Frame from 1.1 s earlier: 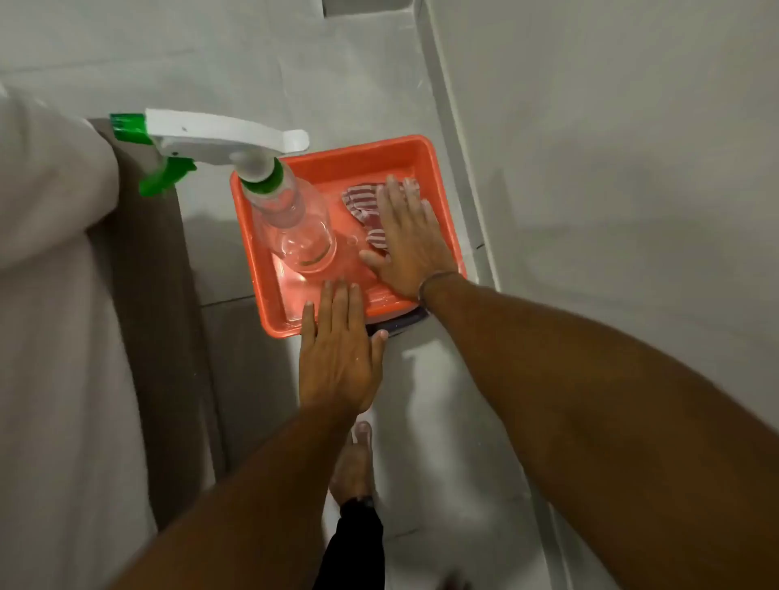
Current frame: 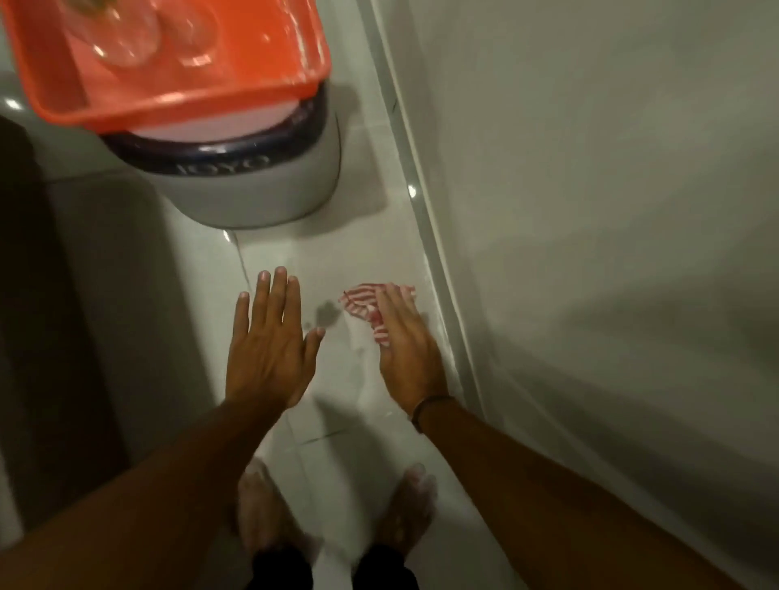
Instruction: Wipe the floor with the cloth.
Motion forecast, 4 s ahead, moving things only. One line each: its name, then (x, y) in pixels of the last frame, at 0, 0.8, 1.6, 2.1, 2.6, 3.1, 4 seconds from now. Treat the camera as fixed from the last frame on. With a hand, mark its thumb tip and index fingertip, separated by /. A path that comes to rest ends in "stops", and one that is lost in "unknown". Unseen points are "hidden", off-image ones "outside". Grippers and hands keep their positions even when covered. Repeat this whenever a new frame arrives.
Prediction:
red and white striped cloth: (376, 308) (394, 241) (432, 379) (408, 297) (423, 345) (422, 335) (391, 231)
left hand: (321, 323)/(289, 276) (337, 312)/(316, 278) stops
right hand: (389, 329)/(386, 288) (401, 266)/(406, 234) (437, 402)/(446, 375) (411, 316)/(423, 288) (423, 357)/(434, 334) (424, 352)/(436, 325) (392, 256)/(406, 223)

